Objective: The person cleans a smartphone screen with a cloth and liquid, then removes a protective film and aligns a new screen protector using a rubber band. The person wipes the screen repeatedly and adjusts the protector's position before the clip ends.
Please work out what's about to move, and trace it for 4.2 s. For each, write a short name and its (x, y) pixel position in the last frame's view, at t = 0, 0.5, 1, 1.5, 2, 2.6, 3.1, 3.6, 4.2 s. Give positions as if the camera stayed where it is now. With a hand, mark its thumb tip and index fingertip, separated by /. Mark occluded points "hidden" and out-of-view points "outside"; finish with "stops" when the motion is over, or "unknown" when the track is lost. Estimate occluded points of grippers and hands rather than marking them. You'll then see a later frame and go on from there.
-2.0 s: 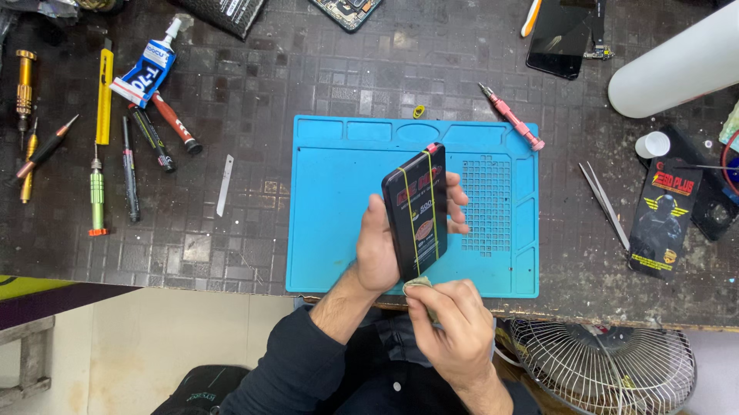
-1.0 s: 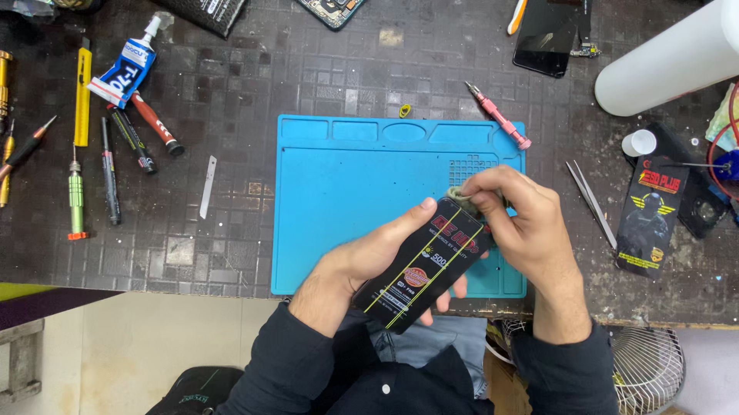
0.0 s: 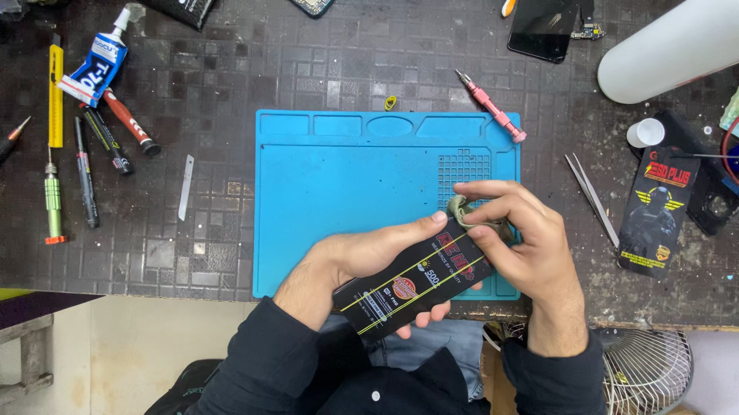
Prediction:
small green cleaning cloth: (461, 211) (487, 217) (460, 217) (500, 201) (522, 210) (520, 252) (506, 264) (494, 257) (524, 268)
left hand: (440, 210)/(473, 282) (443, 209)/(473, 285) (444, 210)/(472, 291) (450, 213)/(476, 298) (438, 199)/(479, 284) (432, 196)/(479, 280) stops
right hand: (471, 228)/(474, 219) (492, 218)/(495, 218) (468, 219)/(463, 214) (509, 191)/(508, 189) (531, 204)/(538, 200) (524, 256)/(536, 251) (485, 254)/(496, 246) (493, 256)/(499, 251) (509, 258)/(529, 261)

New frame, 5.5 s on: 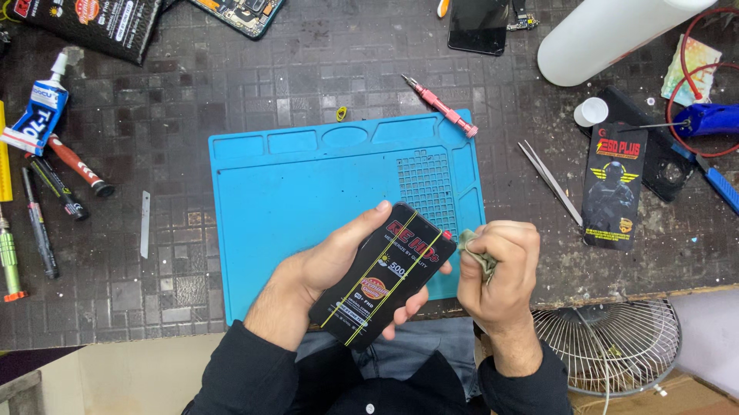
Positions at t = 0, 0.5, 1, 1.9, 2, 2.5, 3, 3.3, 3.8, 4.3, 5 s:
black smartphone with printed protector and yellow rubber band: (382, 277) (379, 275) (380, 280) (376, 290) (375, 290) (377, 280) (367, 268) (360, 270) stops
small green cleaning cloth: (477, 254) (469, 253) (480, 264) (445, 251) (448, 252) (488, 265) (459, 270) (454, 274) (450, 277) (465, 273) (445, 277)
left hand: (385, 198)/(444, 268) (381, 196)/(438, 267) (386, 202)/(442, 275) (416, 239)/(431, 272) (425, 245)/(432, 277) (431, 269)/(430, 286) (433, 260)/(429, 282) (428, 266)/(424, 283) stops
right hand: (463, 242)/(478, 238) (449, 246)/(459, 234) (458, 246)/(462, 233) (435, 267)/(431, 258) (434, 269)/(433, 262) (475, 264)/(487, 262) (447, 266)/(449, 248) (451, 277)/(443, 254) (454, 281)/(440, 259) (458, 268)/(459, 256) (443, 276)/(438, 260)

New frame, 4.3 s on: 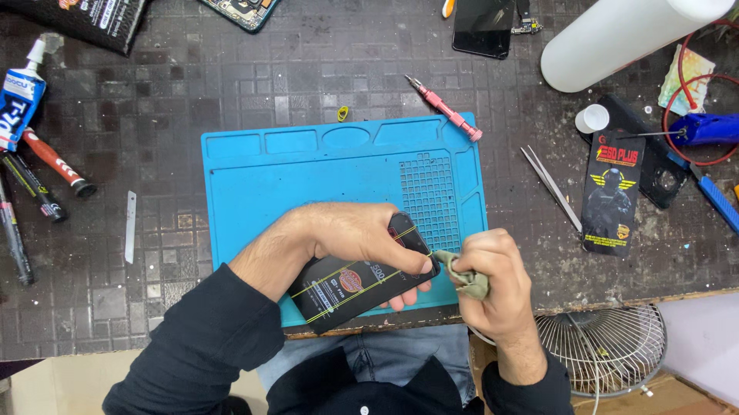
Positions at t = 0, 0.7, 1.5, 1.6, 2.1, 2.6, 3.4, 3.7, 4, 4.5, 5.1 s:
small green cleaning cloth: (466, 277) (445, 280) (444, 280) (442, 280) (445, 285) (470, 287) (448, 283) (448, 283) (471, 280) (453, 287) (444, 294)
right hand: (459, 271)/(461, 259) (442, 279)/(439, 263) (436, 274)/(440, 262) (429, 280)/(438, 267) (441, 289)/(439, 266) (459, 268)/(466, 262) (436, 271)/(443, 260) (446, 281)/(442, 259) (466, 282)/(471, 262) (437, 273)/(440, 259) (424, 290)/(432, 267)

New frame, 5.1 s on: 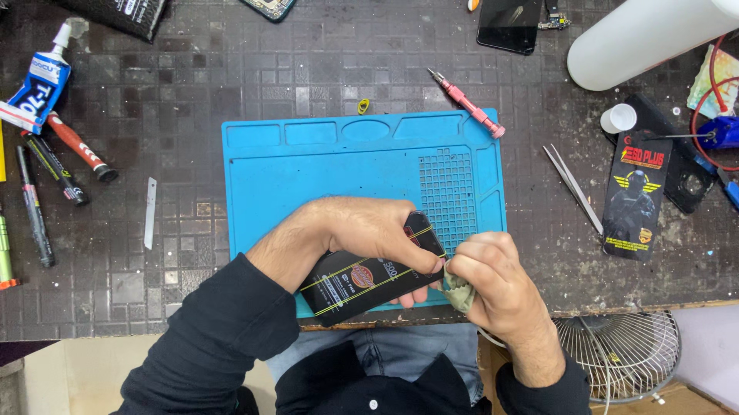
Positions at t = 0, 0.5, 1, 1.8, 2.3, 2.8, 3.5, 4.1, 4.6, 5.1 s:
black smartphone with printed protector and yellow rubber band: (373, 271) (373, 272) (374, 272) (391, 260) (404, 221) (395, 224) (393, 226) (392, 227) (398, 256) (401, 249)
small green cleaning cloth: (458, 292) (470, 299) (495, 280) (523, 246) (531, 234) (511, 231) (523, 241) (514, 257) (494, 264) (489, 230)
left hand: (440, 272)/(434, 286) (439, 276)/(433, 291) (438, 273)/(433, 289) (444, 203)/(453, 257) (395, 137)/(457, 175) (394, 132)/(446, 176) (398, 127)/(443, 179) (398, 138)/(441, 180) (423, 175)/(458, 215) (422, 159)/(458, 200)
right hand: (438, 287)/(448, 263) (457, 287)/(462, 270) (488, 260)/(496, 250) (518, 233)/(536, 223) (517, 232)/(528, 217) (504, 231)/(514, 208) (505, 232)/(517, 231) (479, 244)/(498, 242) (482, 254)/(502, 265) (471, 216)/(477, 205)

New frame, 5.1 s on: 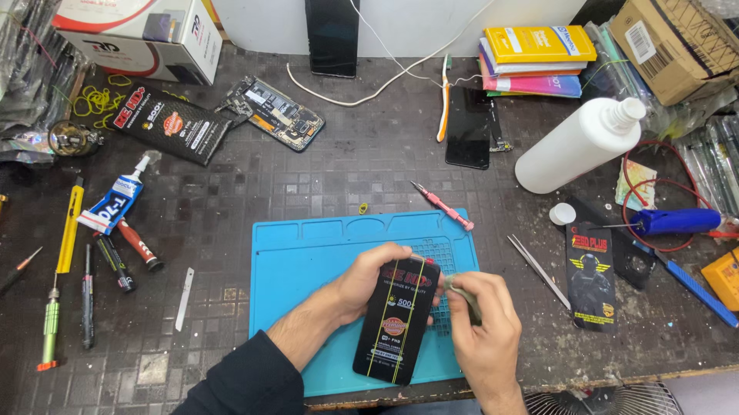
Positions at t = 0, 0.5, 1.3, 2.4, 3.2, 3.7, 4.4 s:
black smartphone with printed protector and yellow rubber band: (396, 320) (394, 311) (392, 312) (391, 308) (382, 317) (384, 316) (388, 295)
small green cleaning cloth: (465, 300) (446, 297) (402, 392) (418, 388) (486, 298) stops
white bottle cap: (562, 214) (562, 214) (562, 214) (562, 214) (556, 212) (622, 90) (612, 117)
left hand: (408, 246)/(440, 277) (399, 226)/(436, 266) (396, 226)/(430, 264) (394, 222)/(433, 270) (403, 226)/(430, 276) (400, 219)/(432, 273) (379, 227)/(416, 237)
right hand: (451, 290)/(455, 281) (435, 296)/(439, 283) (409, 404)/(406, 390) (418, 396)/(424, 386) (548, 219)/(552, 197) (625, 89)/(643, 86) (469, 310)/(485, 278)

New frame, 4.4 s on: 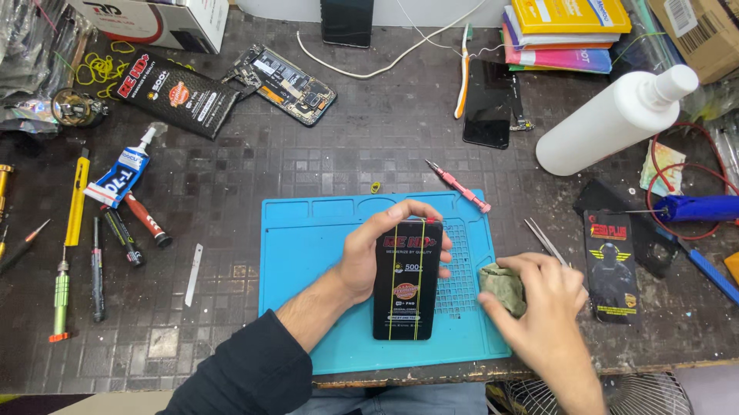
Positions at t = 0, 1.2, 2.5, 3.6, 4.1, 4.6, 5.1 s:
black smartphone with printed protector and yellow rubber band: (406, 279) (399, 263) (399, 266) (399, 270) (400, 265) (396, 258) (400, 258)
small green cleaning cloth: (502, 288) (558, 230) stops
left hand: (399, 208)/(437, 221) (387, 224)/(405, 194) (389, 224)/(410, 195) (390, 225)/(411, 200) (385, 224)/(402, 195) (392, 237)/(403, 194) (407, 256)/(415, 196)
right hand: (487, 297)/(505, 264) (433, 326)/(441, 276) (441, 330)/(440, 284) (443, 332)/(441, 291) (452, 322)/(451, 287) (428, 279)/(435, 272) (429, 271)/(441, 277)

